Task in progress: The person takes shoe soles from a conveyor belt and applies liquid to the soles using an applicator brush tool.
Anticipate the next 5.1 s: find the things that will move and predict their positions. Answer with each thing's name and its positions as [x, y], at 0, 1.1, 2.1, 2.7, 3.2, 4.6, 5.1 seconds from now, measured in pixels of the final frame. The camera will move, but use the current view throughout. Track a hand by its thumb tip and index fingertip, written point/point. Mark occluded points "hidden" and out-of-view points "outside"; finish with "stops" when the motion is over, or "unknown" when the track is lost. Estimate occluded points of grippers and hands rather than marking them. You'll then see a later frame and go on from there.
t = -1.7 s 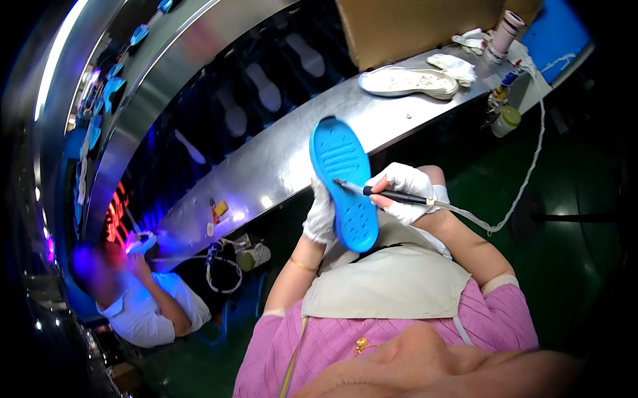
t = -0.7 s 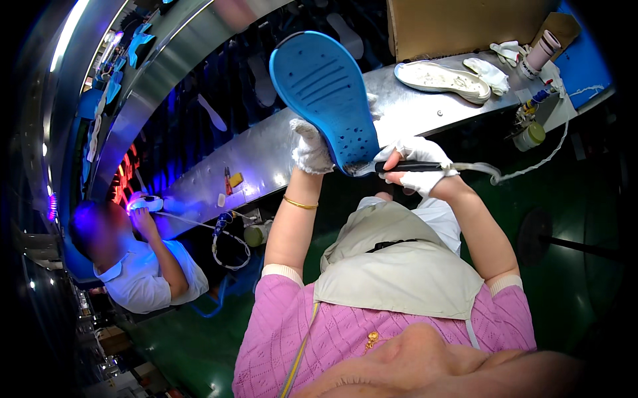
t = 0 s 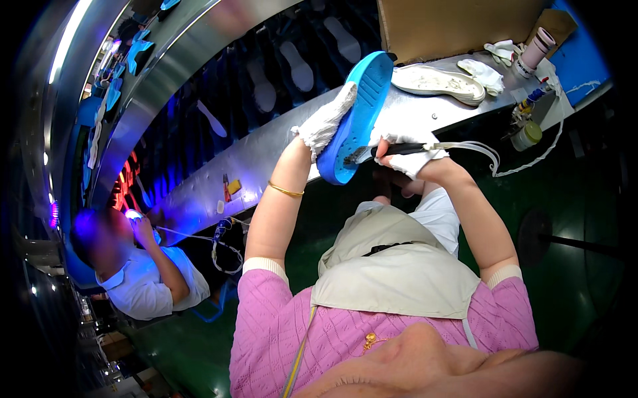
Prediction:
black applicator brush with hose: [396, 149] [411, 131] [410, 149] [387, 189] [402, 168] [428, 151] [423, 137]
blue shoe sole: [356, 118] [370, 159] [347, 132] [339, 106] [342, 103] [387, 127] [377, 133]
left hand: [351, 86]/[361, 100] [343, 138]/[380, 133] [292, 136]/[338, 110] [295, 134]/[342, 107] [292, 121]/[341, 99] [359, 106]/[382, 117] [339, 118]/[385, 121]
right hand: [387, 165]/[383, 159] [394, 135]/[398, 127] [396, 156]/[397, 147] [375, 196]/[377, 188] [391, 178]/[391, 170] [412, 164]/[414, 152] [411, 136]/[416, 130]

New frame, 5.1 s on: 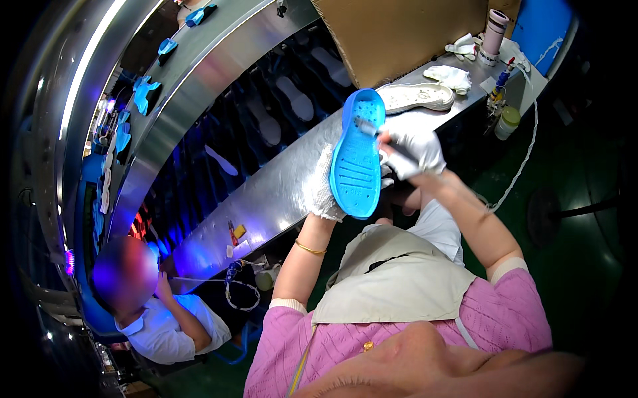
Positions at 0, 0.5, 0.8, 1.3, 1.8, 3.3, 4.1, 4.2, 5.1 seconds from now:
black applicator brush with hose: [393, 146] [378, 169] [432, 131] [409, 135] [398, 156] [366, 198] [371, 212] [365, 216] [376, 178]
blue shoe sole: [358, 154] [344, 138] [244, 23] outside outside hidden hidden hidden hidden
blue shoe sole: [146, 94] [146, 94] [146, 94] [142, 90] [176, 159] [335, 202] [318, 174] [307, 172] [326, 128]
left hand: [320, 147]/[361, 141] [313, 142]/[346, 134] [203, 34]/[253, 9] [159, 99]/[150, 98] [88, 196]/[113, 188] [286, 177]/[335, 157] [286, 185]/[339, 155] [275, 184]/[324, 147] [299, 135]/[348, 120]
right hand: [383, 148]/[385, 141] [359, 175]/[361, 169] [424, 128]/[428, 123] [400, 139]/[403, 131] [385, 164]/[387, 152] [353, 206]/[353, 194] [361, 216]/[361, 211] [359, 223]/[358, 216] [371, 194]/[370, 186]

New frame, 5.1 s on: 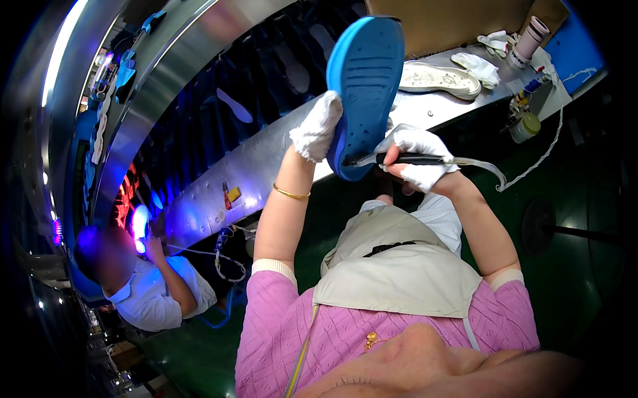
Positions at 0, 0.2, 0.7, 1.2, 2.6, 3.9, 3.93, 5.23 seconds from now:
black applicator brush with hose: [400, 158] [401, 162] [403, 134] [417, 136] [410, 153] [406, 172] [404, 169] [390, 183]
blue shoe sole: [363, 98] [368, 107] [359, 111] [335, 136] [358, 118] [359, 92] [364, 92] [351, 99]
left hand: [329, 100]/[376, 90] [359, 81]/[374, 95] [356, 77]/[362, 90] [300, 97]/[345, 105] [306, 138]/[359, 112] [302, 96]/[352, 90] [307, 94]/[355, 91] [311, 106]/[358, 96]
right hand: [391, 174]/[392, 165] [394, 180]/[391, 172] [396, 148]/[392, 143] [405, 142]/[412, 134] [396, 156]/[398, 154] [395, 184]/[397, 171] [393, 182]/[396, 170] [373, 184]/[376, 178]

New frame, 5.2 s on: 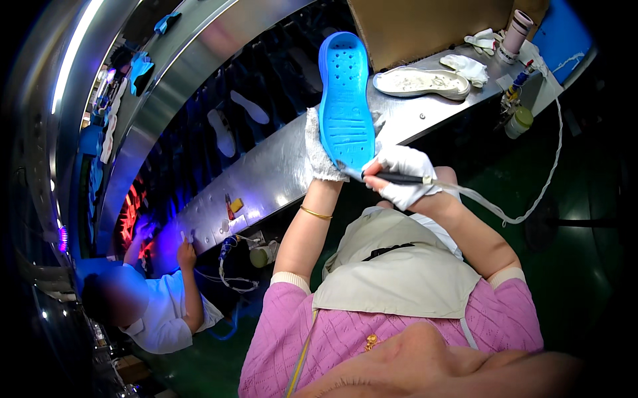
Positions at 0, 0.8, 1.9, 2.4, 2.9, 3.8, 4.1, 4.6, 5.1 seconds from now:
black applicator brush with hose: [385, 177] [379, 166] [413, 116] [400, 137] [401, 140] [365, 160] [366, 182] [400, 185] [379, 193]
blue shoe sole: [346, 104] [352, 114] outside outside outside hidden hidden hidden hidden
blue shoe sole: [141, 71] [141, 71] [141, 71] [140, 65] [179, 152] [357, 178] [349, 180] [357, 186] [319, 146]
left hand: [310, 112]/[352, 101] [317, 125]/[351, 111] outside [147, 88]/[141, 85] [85, 160]/[110, 171] [303, 149]/[346, 128] [294, 149]/[342, 131] [320, 176]/[364, 163] [282, 156]/[333, 120]
right hand: [369, 179]/[372, 173] [363, 165]/[363, 156] [402, 126]/[407, 117] [389, 146]/[392, 137] [390, 146]/[393, 138] [351, 164]/[353, 151] [357, 183]/[355, 172] [383, 197]/[387, 188] [370, 202]/[371, 193]

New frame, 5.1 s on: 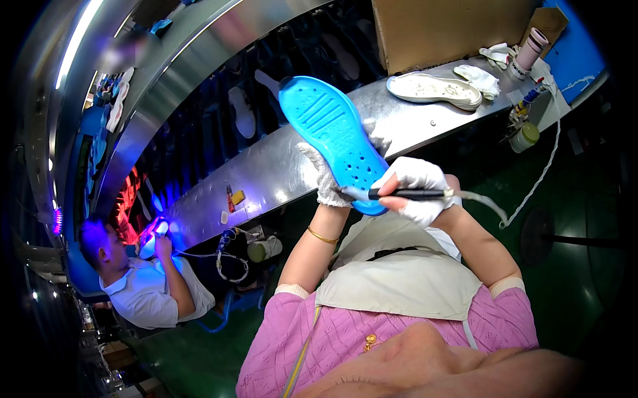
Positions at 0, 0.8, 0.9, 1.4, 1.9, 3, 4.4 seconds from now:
black applicator brush with hose: [393, 194] [405, 162] [400, 168] [405, 164] [409, 138] [413, 157] [401, 178]
blue shoe sole: [337, 142] [326, 103] [347, 97] [372, 115] [366, 120] [378, 166] [357, 116]
left hand: [296, 149]/[350, 118] [286, 136]/[354, 89] [308, 125]/[367, 90] [376, 88]/[375, 99] [366, 92]/[370, 103] [337, 141]/[375, 134] [305, 135]/[357, 111]
right hand: [383, 202]/[386, 194] [394, 171]/[394, 164] [392, 181]/[390, 173] [394, 180]/[392, 176] [400, 155]/[397, 149] [396, 161]/[402, 149] [386, 187]/[388, 178]

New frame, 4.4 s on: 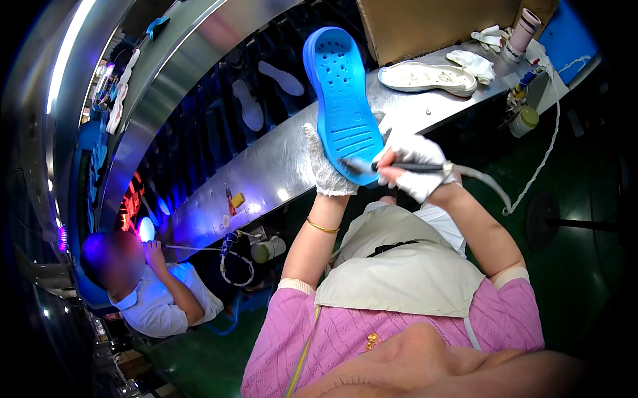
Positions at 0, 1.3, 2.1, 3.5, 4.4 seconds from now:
black applicator brush with hose: [396, 167] [389, 166] [428, 140] [395, 143] [419, 125]
blue shoe sole: [344, 106] [358, 93] [386, 122] [355, 120] outside
left hand: [297, 131]/[347, 103] [311, 91]/[351, 91] [357, 96]/[378, 112] [319, 118]/[358, 113] [131, 97]/[111, 94]
right hand: [380, 177]/[382, 168] [380, 176]/[380, 168] [420, 159]/[420, 151] [385, 146]/[385, 140] [409, 135]/[415, 124]

